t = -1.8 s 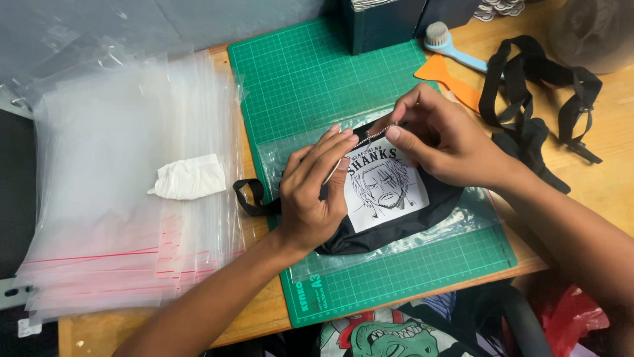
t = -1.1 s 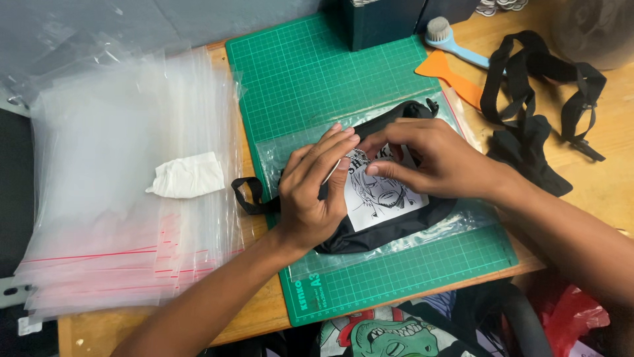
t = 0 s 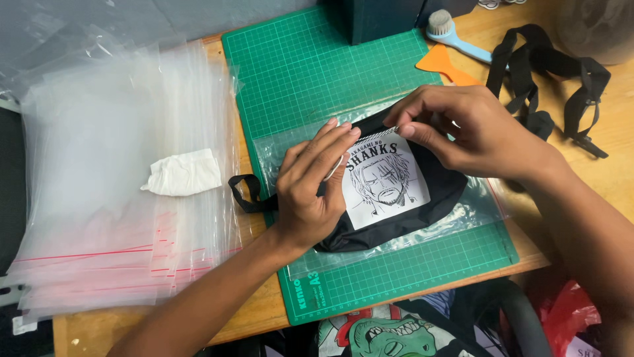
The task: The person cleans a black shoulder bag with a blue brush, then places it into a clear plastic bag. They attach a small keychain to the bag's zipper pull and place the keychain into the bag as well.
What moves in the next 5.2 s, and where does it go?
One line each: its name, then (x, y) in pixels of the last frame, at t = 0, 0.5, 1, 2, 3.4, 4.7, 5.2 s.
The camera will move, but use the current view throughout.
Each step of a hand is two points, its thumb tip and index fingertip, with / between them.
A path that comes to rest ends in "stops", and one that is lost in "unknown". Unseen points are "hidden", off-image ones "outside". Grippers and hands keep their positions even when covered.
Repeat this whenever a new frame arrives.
black shoulder bag with white Shanks print: (376, 183) (377, 183) (371, 193) (371, 193) (377, 182) (373, 179) (361, 202)
skull-and-crossbones keychain tag with ball chain: (334, 167) (336, 165) (398, 167) (373, 183) (405, 139) (453, 161) (434, 177)
left hand: (343, 153)/(357, 134) (332, 155)/(358, 134) (388, 213)/(387, 163) (358, 171)/(359, 169) (372, 166)/(346, 112) (362, 169)/(357, 167) (384, 165)/(377, 148)
right hand: (400, 129)/(401, 131) (407, 130)/(416, 131) (404, 146)/(408, 146) (371, 192)/(376, 170) (468, 82)/(473, 79) (437, 113)/(436, 116) (411, 149)/(408, 155)

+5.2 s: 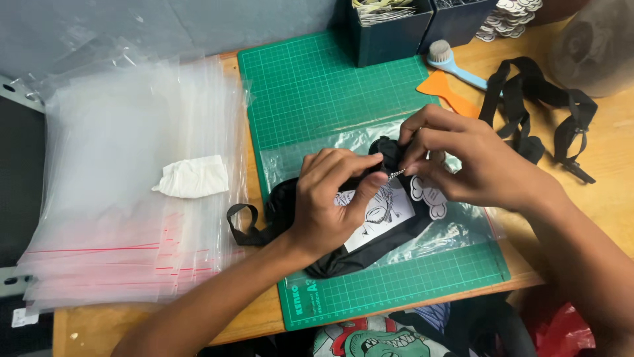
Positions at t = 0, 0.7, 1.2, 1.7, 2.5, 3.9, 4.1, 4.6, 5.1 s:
black shoulder bag with white Shanks print: (361, 213) (341, 220) (340, 225) (337, 226) (342, 228) stops
skull-and-crossbones keychain tag with ball chain: (430, 192) (418, 175) (415, 171) (413, 181) (422, 175) (416, 181) stops
left hand: (384, 178)/(378, 162) (344, 153)/(369, 143) (359, 149)/(364, 145) (356, 153)/(362, 154) (360, 153)/(363, 151) (365, 160)/(373, 147) (364, 159)/(372, 149) (362, 159)/(371, 151) (366, 162)/(372, 154)
right hand: (409, 165)/(407, 171) (413, 182)/(383, 186) (392, 177)/(376, 187) (379, 170)/(384, 170) (376, 166)/(382, 162) (381, 164)/(382, 159) (379, 164)/(384, 159) (378, 161)/(382, 160) (375, 160)/(384, 159)

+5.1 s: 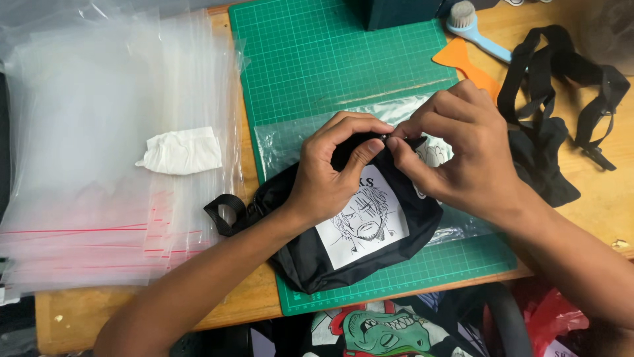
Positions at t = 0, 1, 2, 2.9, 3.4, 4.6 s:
skull-and-crossbones keychain tag with ball chain: (431, 161) (431, 163) (432, 162) (434, 164) (434, 162) (391, 189)
left hand: (380, 140)/(388, 130) (377, 140)/(388, 125) (374, 136)/(382, 126) (385, 146)/(386, 141) (380, 141)/(381, 138) (371, 141)/(375, 148)
right hand: (390, 138)/(400, 137) (391, 137)/(405, 141) (391, 138)/(394, 134) (390, 143)/(401, 145) (388, 145)/(398, 145) (396, 161)/(382, 136)

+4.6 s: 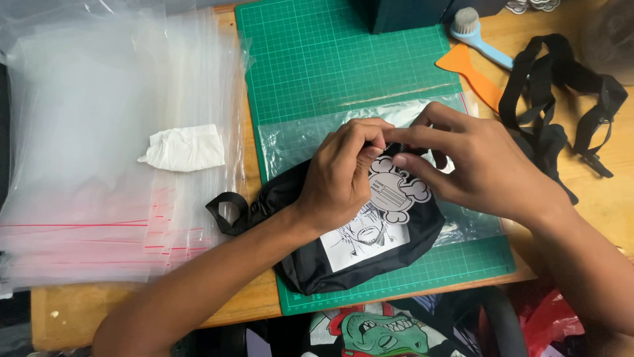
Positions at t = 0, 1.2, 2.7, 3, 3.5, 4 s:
skull-and-crossbones keychain tag with ball chain: (393, 190) (379, 147) (416, 102) (413, 102) (404, 108) (376, 95)
left hand: (375, 142)/(378, 149) (381, 157)/(380, 111) (386, 137)/(392, 119) (393, 141)/(375, 138) (399, 150)/(372, 134) (370, 125)/(357, 122)
right hand: (398, 163)/(385, 138) (416, 136)/(413, 133) (386, 150)/(384, 152) (389, 150)/(386, 154) (388, 161)/(389, 162) (395, 139)/(391, 131)

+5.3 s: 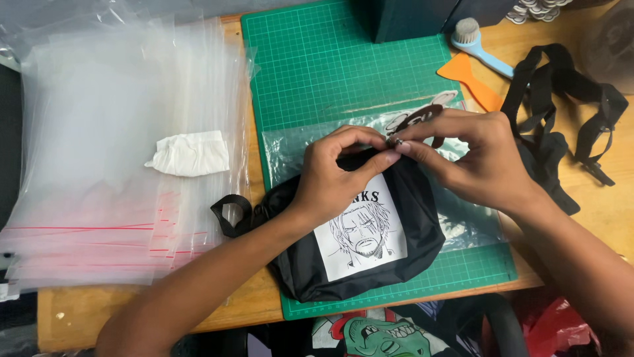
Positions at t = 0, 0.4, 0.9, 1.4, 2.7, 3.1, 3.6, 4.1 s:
skull-and-crossbones keychain tag with ball chain: (420, 118) (411, 120) (406, 123) hidden (359, 117) (363, 117) (374, 120) (386, 126)
left hand: (393, 155)/(386, 149) (391, 151)/(384, 140) (385, 149)/(382, 147) (383, 146)/(384, 136) (376, 139)/(372, 139) (375, 135)/(374, 132) (378, 143)/(380, 140) (382, 149)/(383, 146)
right hand: (399, 147)/(398, 142) (401, 154)/(399, 148) (401, 147)/(395, 143) (410, 133)/(389, 137) (393, 144)/(389, 137) (391, 144)/(389, 134) (390, 136)/(385, 131) (397, 133)/(381, 135)

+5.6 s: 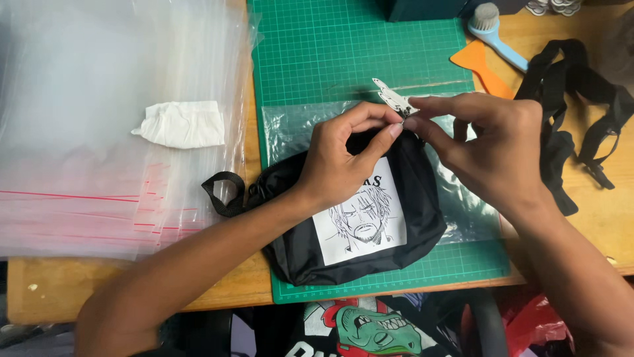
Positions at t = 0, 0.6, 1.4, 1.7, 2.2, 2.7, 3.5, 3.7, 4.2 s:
skull-and-crossbones keychain tag with ball chain: (394, 100) (389, 100) (416, 120) (415, 131) (411, 126) (412, 130) (408, 126) (409, 124) (412, 134)
left hand: (397, 129)/(399, 125) (397, 129)/(399, 126) (406, 139)/(405, 135) (409, 137)/(404, 135) (414, 142)/(409, 135) (407, 136)/(409, 131) (400, 130)/(396, 129) (401, 129)/(401, 123) (395, 129)/(395, 130)
right hand: (408, 119)/(414, 111) (410, 120)/(405, 116) (422, 139)/(416, 132) (424, 131)/(416, 139) (421, 126)/(414, 131) (419, 127)/(413, 134) (417, 126)/(413, 132) (419, 120)/(414, 128) (423, 123)/(408, 130)

